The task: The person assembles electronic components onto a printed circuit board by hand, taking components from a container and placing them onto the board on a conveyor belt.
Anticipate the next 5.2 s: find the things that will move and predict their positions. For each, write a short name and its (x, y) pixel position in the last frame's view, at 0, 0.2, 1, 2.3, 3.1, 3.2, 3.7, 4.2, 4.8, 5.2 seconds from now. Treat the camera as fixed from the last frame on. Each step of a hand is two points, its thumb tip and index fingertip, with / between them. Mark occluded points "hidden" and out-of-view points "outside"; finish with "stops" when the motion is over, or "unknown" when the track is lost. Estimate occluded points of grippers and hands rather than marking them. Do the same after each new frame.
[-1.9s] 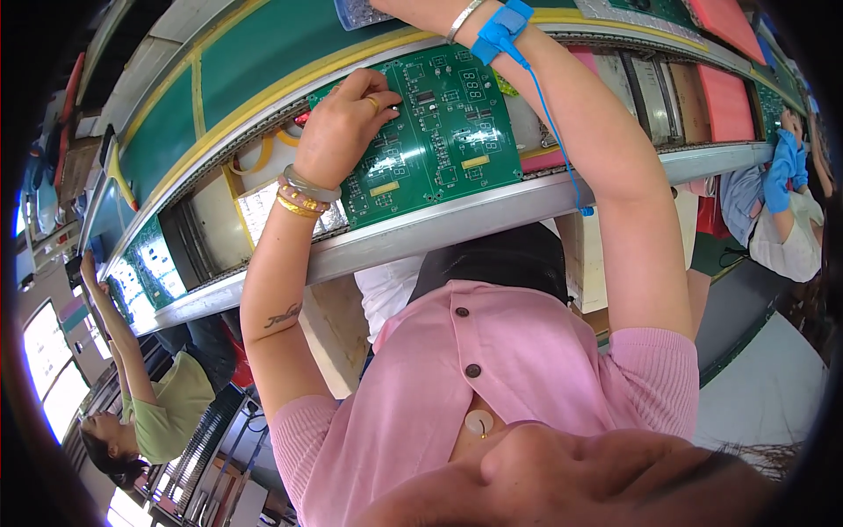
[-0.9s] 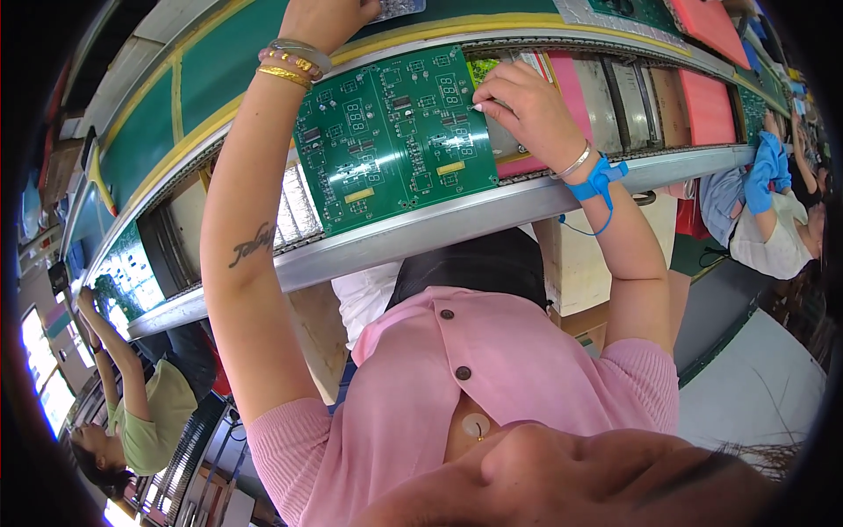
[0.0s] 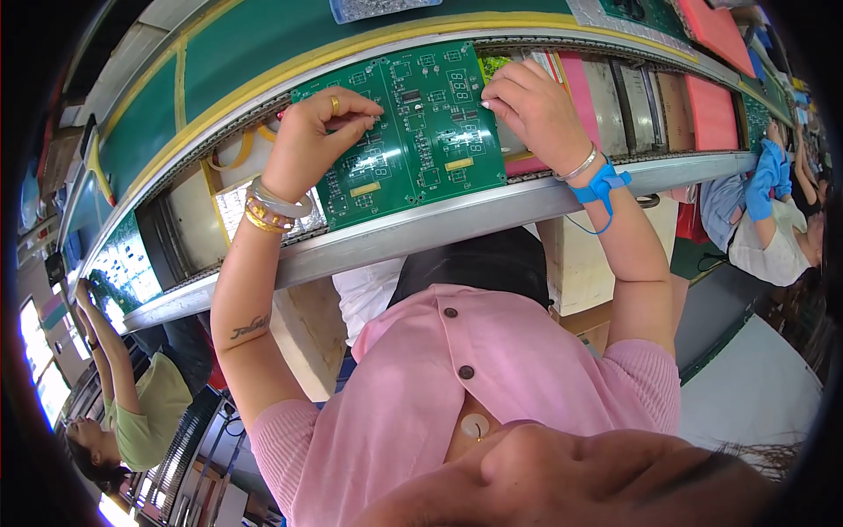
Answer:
small white component: hidden hidden hidden hidden hidden hidden hidden (404, 37) (455, 107) (457, 104)
left hand: (369, 124)/(377, 110) (371, 125)/(379, 111) (381, 125)/(372, 115) (392, 1)/outside (358, 59)/(361, 54) (351, 97)/(354, 89) (335, 136)/(339, 124) (348, 134)/(344, 123) (379, 7)/(376, 5) outside
right hand: (492, 107)/(493, 99) (493, 108)/(492, 100) outside (449, 107)/(444, 99) (435, 63)/(427, 52) (413, 22)/(413, 16) outside (411, 31)/(414, 24) (459, 104)/(457, 96) (460, 103)/(461, 96)

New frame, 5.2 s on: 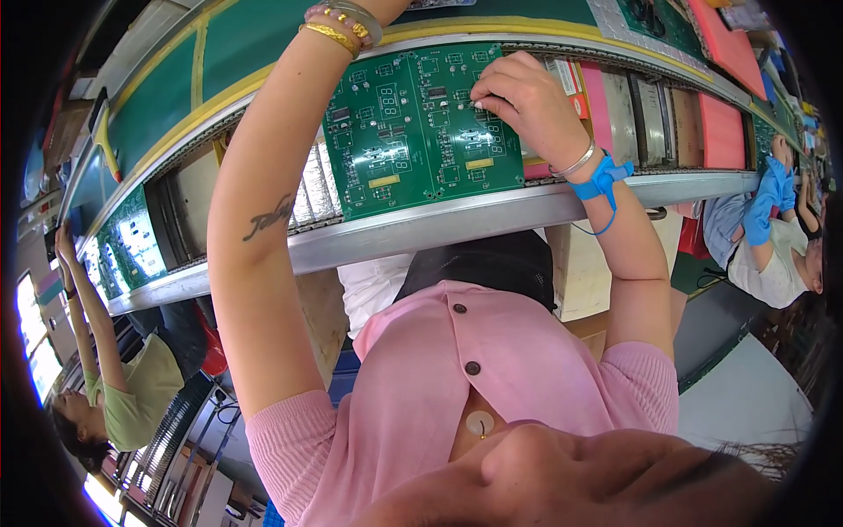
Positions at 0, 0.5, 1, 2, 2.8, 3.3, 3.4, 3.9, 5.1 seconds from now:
green printed circuit board: (421, 128) (421, 128) (421, 128) (421, 128) (432, 126) (549, 109) (598, 107) (671, 125) (663, 119)
green printed circuit board: (136, 241) (136, 241) (136, 241) (136, 241) (136, 241) (139, 250) (147, 222) (174, 209) (427, 126)
left hand: outside outside (359, 85)/(368, 73) (361, 127)/(365, 115) (391, 123)/(396, 113) (152, 187)/(131, 206) (143, 208)/(129, 231) (169, 221)/(150, 236) outside
right hand: (481, 104)/(482, 97) (481, 107)/(484, 101) (455, 18)/(457, 11) outside (382, 223)/(373, 217) (505, 173)/(499, 165) (551, 162)/(550, 157) (581, 139)/(583, 133) (502, 71)/(513, 72)

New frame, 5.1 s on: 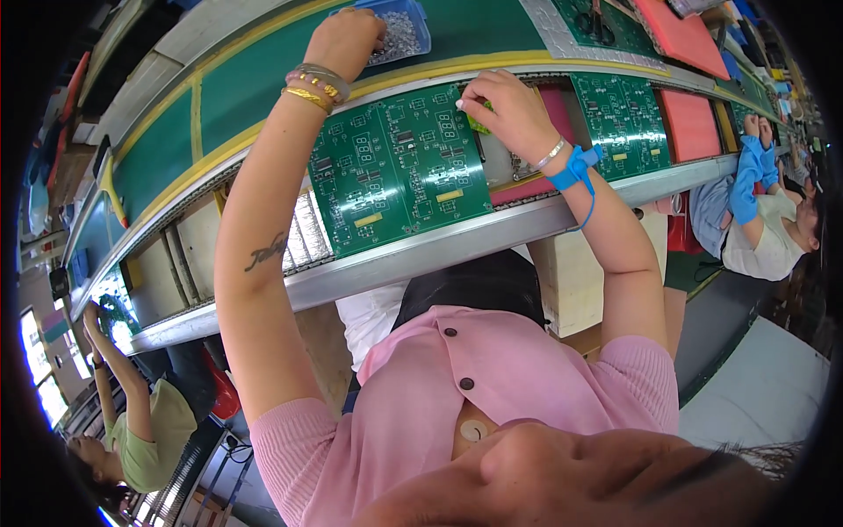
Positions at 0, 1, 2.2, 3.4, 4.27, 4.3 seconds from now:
small white component: (460, 104) (445, 92) hidden hidden hidden hidden
left hand: (375, 44)/(374, 40) (330, 139)/(336, 128) (367, 109)/(368, 104) (363, 42)/(362, 42) (341, 131)/(342, 123) (340, 132)/(341, 124)
right hand: (462, 108)/(473, 107) (447, 90)/(455, 86) (387, 41)/(389, 42) (432, 109)/(432, 103) (392, 35)/(394, 35) (389, 35)/(393, 38)

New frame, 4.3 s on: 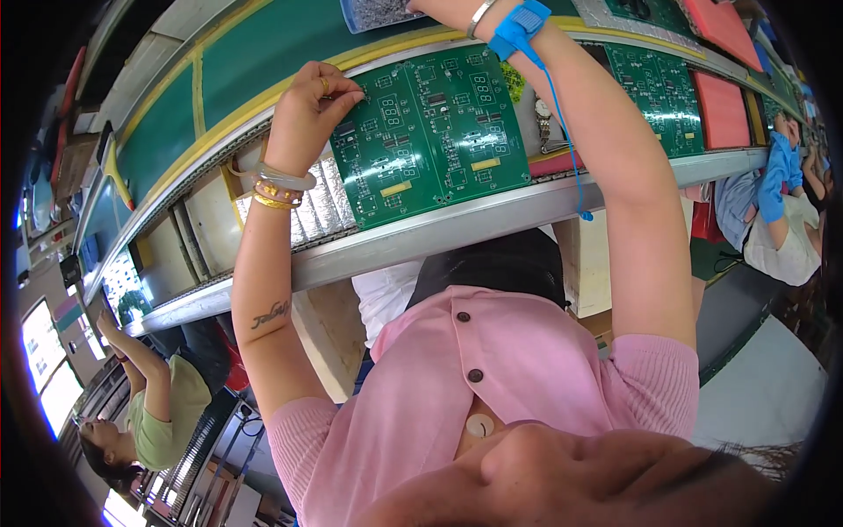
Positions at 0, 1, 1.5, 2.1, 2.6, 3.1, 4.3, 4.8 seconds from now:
left hand: (359, 95)/(359, 87) (364, 97)/(363, 88) (354, 24)/(355, 14) (393, 3)/outside (368, 79)/(368, 67) (356, 103)/(360, 91) (360, 96)/(351, 88) (357, 98)/(349, 92)
right hand: outside outside outside (477, 73)/(475, 68) (474, 75)/(476, 69) (468, 78)/(471, 74) outside (453, 33)/(451, 23)

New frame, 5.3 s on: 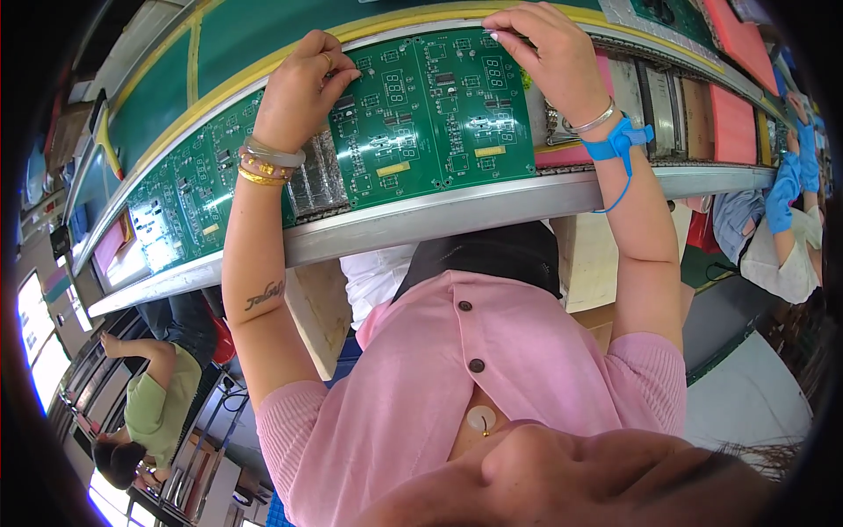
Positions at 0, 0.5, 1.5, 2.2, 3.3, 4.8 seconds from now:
small white component: (494, 36) (501, 62) (505, 76) hidden hidden hidden
left hand: (353, 75)/(347, 70) (361, 42)/(356, 32) outside (385, 96)/(391, 85) (404, 77)/(413, 60) (388, 97)/(398, 85)
right hand: (497, 34)/(496, 23) (507, 63)/(506, 52) (512, 79)/(518, 73) outside (492, 67)/(493, 58) outside

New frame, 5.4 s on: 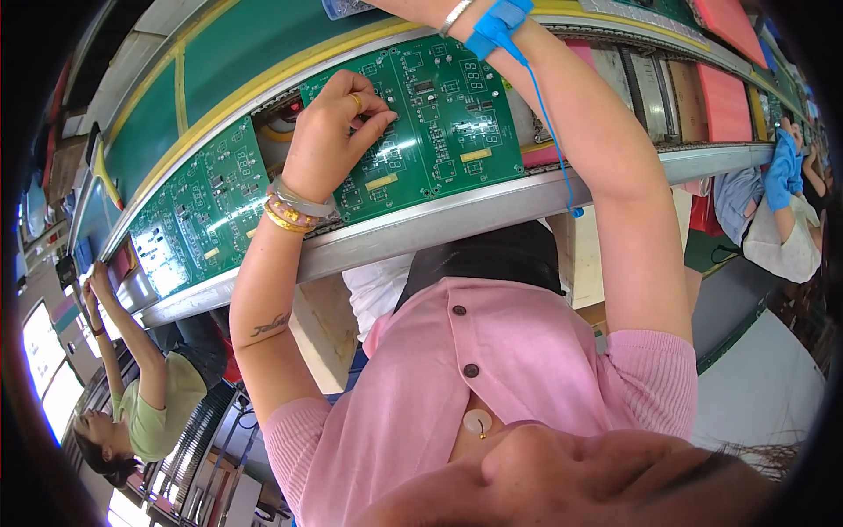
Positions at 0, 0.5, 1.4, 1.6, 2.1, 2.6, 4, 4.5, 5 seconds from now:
left hand: (390, 119)/(385, 109) (398, 120)/(398, 103) (354, 130)/(352, 116) (353, 129)/(351, 117) (355, 127)/(356, 114) (357, 125)/(362, 117) outside outside (339, 127)/(345, 115)
right hand: outside (412, 11)/(425, 10) outside outside outside (449, 66)/(440, 55) (465, 100)/(459, 92) outside outside

